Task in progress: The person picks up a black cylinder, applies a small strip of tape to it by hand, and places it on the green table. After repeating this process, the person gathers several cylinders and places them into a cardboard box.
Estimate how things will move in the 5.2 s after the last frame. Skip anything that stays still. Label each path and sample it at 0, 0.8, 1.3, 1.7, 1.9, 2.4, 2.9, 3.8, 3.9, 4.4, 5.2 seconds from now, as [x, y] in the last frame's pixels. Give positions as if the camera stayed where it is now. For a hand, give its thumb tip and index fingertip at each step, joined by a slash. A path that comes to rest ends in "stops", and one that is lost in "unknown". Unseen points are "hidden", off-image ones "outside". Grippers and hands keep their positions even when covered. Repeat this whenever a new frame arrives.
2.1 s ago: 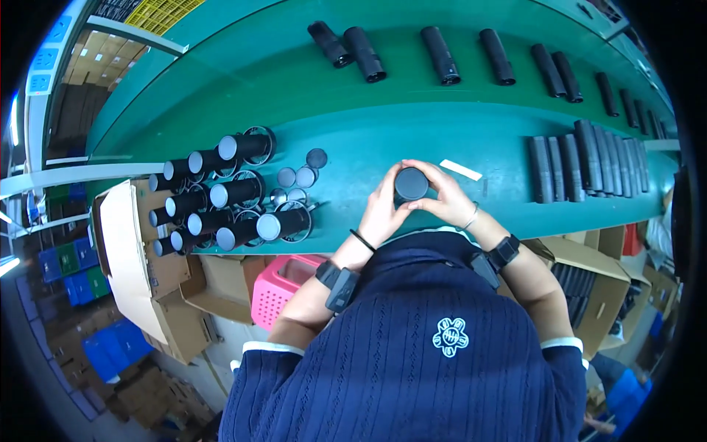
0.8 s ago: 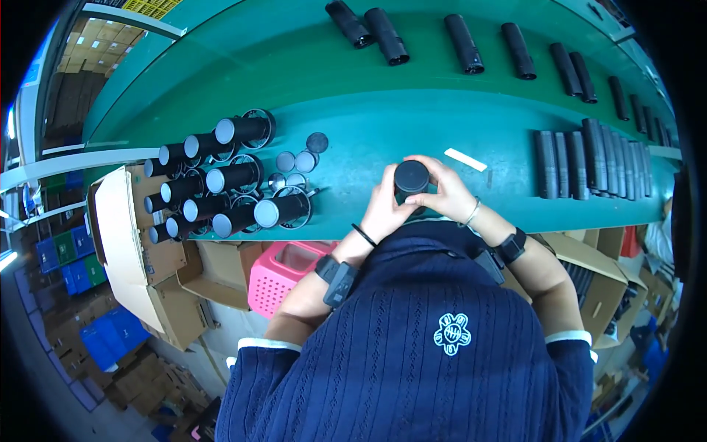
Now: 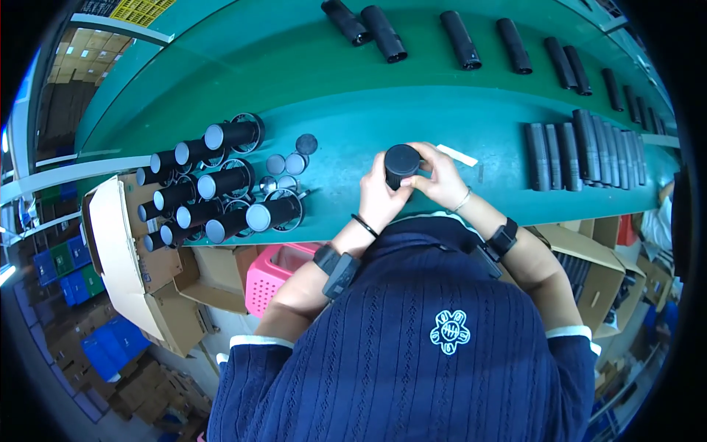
black cylinder with end cap: [401, 165] [401, 183] [402, 178] [408, 182] [406, 178] [399, 168] [399, 170] [398, 171] [398, 166] [394, 178] [395, 167]
left hand: [411, 182]/[396, 154] [412, 198]/[397, 169] [414, 199]/[398, 162] [416, 198]/[403, 167] [413, 193]/[398, 163] [405, 185]/[390, 152] [408, 185]/[390, 155] [409, 187]/[394, 158] [407, 181]/[391, 155] [405, 192]/[386, 160] [408, 183]/[396, 149]
right hand: [404, 187]/[401, 147] [404, 202]/[398, 162] [406, 198]/[401, 156] [411, 200]/[408, 164] [406, 198]/[407, 160] [400, 190]/[395, 149] [402, 189]/[398, 150] [400, 188]/[397, 148] [399, 182]/[396, 146] [396, 195]/[390, 155] [398, 181]/[397, 147]

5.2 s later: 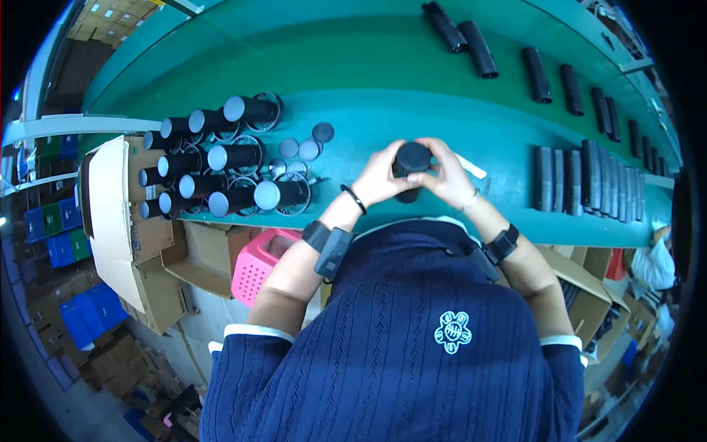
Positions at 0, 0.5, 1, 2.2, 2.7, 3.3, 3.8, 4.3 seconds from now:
black cylinder with end cap: [411, 166] [404, 170] [407, 164] [403, 158] [406, 176] [404, 172] stops
left hand: [421, 183]/[413, 149] [412, 186]/[397, 152] [412, 179]/[400, 149] [412, 172]/[396, 144] [416, 190]/[404, 157] [410, 183]/[402, 160] [414, 191]/[399, 161] [409, 190]/[394, 158]
right hand: [412, 180]/[415, 147] [406, 192]/[403, 145] [409, 182]/[407, 145] [402, 170]/[403, 136] [409, 185]/[404, 146] [403, 177]/[401, 147] [402, 186]/[397, 151] [400, 183]/[394, 152]

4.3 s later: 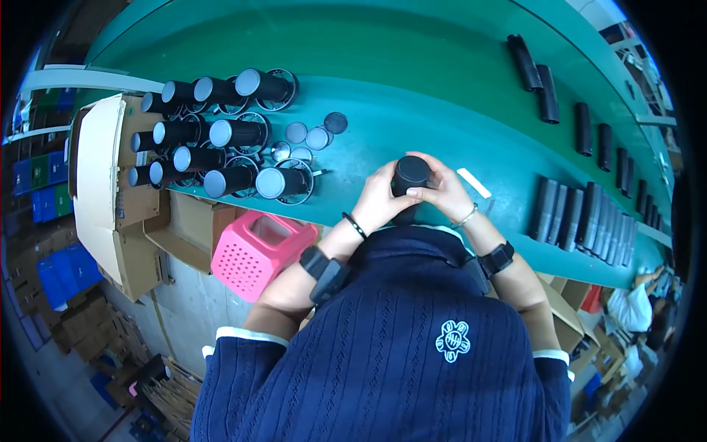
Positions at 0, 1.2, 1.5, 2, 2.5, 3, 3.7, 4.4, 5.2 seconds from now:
black cylinder with end cap: [410, 180] [406, 180] [405, 184] [402, 186] [401, 183] [407, 179] [410, 188] [409, 164] [409, 170]
left hand: [417, 198]/[406, 163] [414, 200]/[405, 166] [415, 204]/[407, 168] [410, 202]/[410, 165] [410, 204]/[399, 163] [413, 195]/[402, 164] [416, 208]/[409, 175] [414, 184]/[402, 148] [417, 189]/[406, 154]
right hand: [410, 191]/[408, 157] [407, 197]/[406, 162] [407, 196]/[407, 158] [405, 194]/[406, 159] [405, 199]/[404, 157] [403, 188]/[409, 154] [411, 207]/[411, 166] [412, 184]/[414, 141] [408, 191]/[413, 149]

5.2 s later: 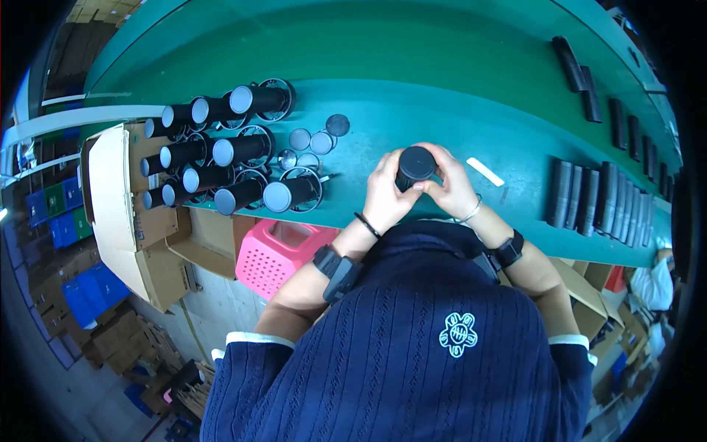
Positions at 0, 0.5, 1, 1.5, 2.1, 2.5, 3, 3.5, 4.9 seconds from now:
black cylinder with end cap: [414, 168] [412, 161] [408, 157] [405, 163] [422, 187] hidden hidden hidden hidden
black cylinder with end cap: [606, 197] [606, 197] [606, 197] [606, 197] [606, 197] [606, 197] [606, 197] [606, 197] [395, 177]
left hand: [424, 186]/[409, 152] [419, 182]/[404, 143] [412, 176]/[402, 147] [414, 184]/[402, 144] [427, 206]/[417, 156] [353, 160]/[338, 142] [360, 182]/[360, 179] [404, 164]/[396, 183] [399, 167]/[393, 162]
right hand: [415, 189]/[416, 146] [414, 182]/[414, 135] [409, 176]/[412, 141] [422, 192]/[422, 140] [423, 218]/[422, 160] unknown

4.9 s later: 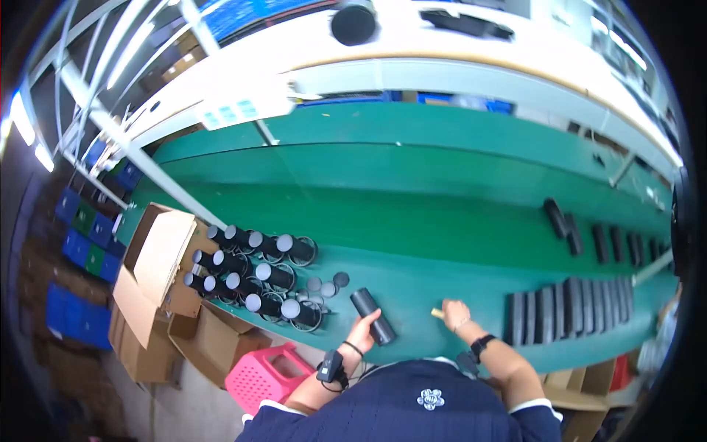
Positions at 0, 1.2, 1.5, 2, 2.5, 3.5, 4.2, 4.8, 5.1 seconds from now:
black cylinder with end cap: [373, 316] [412, 281] [460, 303] [482, 240] [491, 216] [528, 228] stops
bunch of black cylinders: hidden hidden hidden hidden hidden [515, 422] [499, 405] stops
left hand: [378, 311]/[377, 309] [414, 302]/[406, 266] [453, 307]/[464, 282] [487, 244]/[481, 234] [505, 222]/[478, 208] [518, 402]/[514, 405] [478, 391]/[461, 389] [505, 399]/[485, 388] [505, 401]/[491, 393]
right hand: [442, 313]/[443, 310] [515, 330]/[515, 330] [482, 326]/[487, 301] [513, 324]/[501, 326] [513, 363]/[510, 362] outside [520, 422]/[529, 421] [518, 417]/[526, 414] [517, 413]/[527, 406]

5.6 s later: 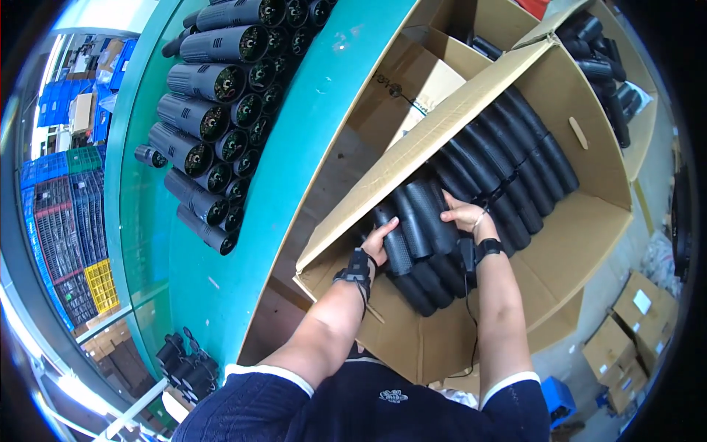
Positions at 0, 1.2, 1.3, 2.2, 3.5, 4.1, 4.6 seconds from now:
bunch of black cylinders: [415, 224] [253, 342] [215, 333] [191, 300] [158, 331] stops
black cylinder with end cap: hidden hidden hidden [191, 277] [176, 330] [156, 315] [156, 317]
left hand: [394, 218]/[401, 215] [222, 327]/[250, 312] [193, 325]/[214, 310] [189, 306]/[198, 295] [163, 340]/[164, 312] [137, 340]/[137, 320] [136, 329]/[136, 323]
right hand: [440, 221]/[431, 191] [280, 368]/[285, 288] [233, 347]/[234, 285] [184, 281]/[200, 262] [157, 308]/[158, 298] [154, 280]/[164, 286] [153, 285]/[164, 289]

